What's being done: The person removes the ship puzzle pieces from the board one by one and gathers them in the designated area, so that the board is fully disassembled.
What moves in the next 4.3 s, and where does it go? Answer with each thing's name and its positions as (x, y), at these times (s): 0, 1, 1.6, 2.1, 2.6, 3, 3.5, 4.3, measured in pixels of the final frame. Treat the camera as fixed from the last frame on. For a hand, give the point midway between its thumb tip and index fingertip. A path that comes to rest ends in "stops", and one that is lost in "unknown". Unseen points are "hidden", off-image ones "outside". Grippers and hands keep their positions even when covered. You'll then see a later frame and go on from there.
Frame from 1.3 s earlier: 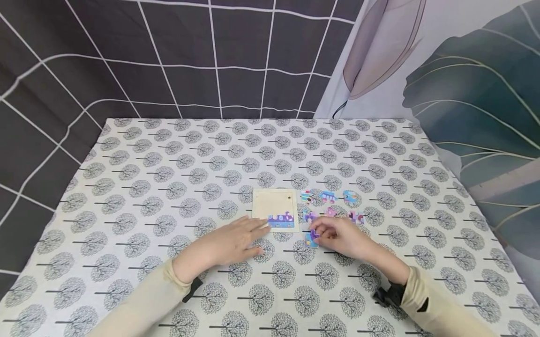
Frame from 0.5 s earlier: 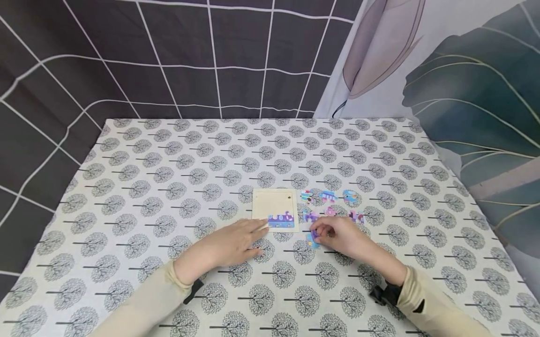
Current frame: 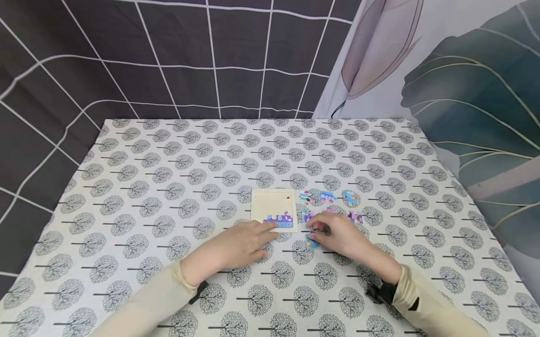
blue ship hull puzzle piece: (274, 221) (274, 221) (271, 221) (272, 220) (273, 221) (274, 220) (283, 215) (311, 219)
right hand: (312, 233) (281, 216) (275, 222) (276, 222) (277, 223) (276, 224) (285, 216) (315, 222)

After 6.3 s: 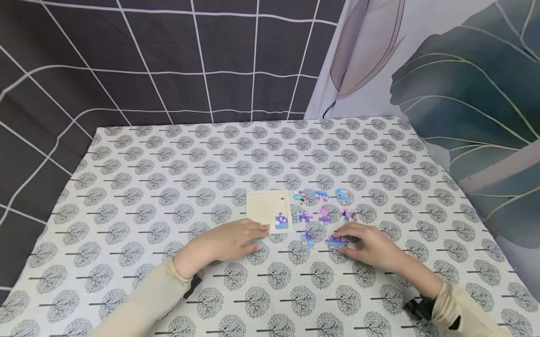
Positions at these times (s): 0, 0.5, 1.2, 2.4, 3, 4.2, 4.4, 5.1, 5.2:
right hand: (341, 246) (339, 247) (329, 235) (289, 226) (281, 224) stops

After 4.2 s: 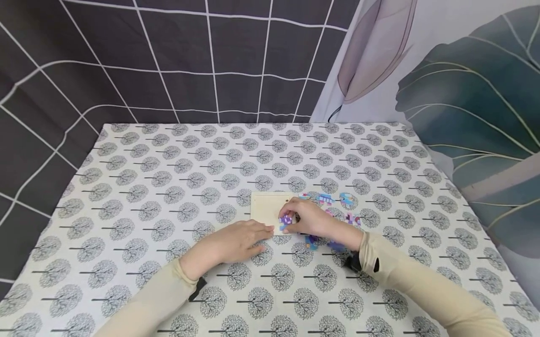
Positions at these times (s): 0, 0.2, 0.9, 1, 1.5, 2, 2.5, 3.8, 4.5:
purple and blue porthole puzzle piece: (287, 222) (286, 222) (289, 221) (291, 221) (302, 224) (317, 224) (336, 228) (360, 243) (364, 242)
right hand: (285, 227) (284, 226) (286, 226) (287, 226) (300, 227) (317, 227) (335, 232) (361, 246) (362, 247)

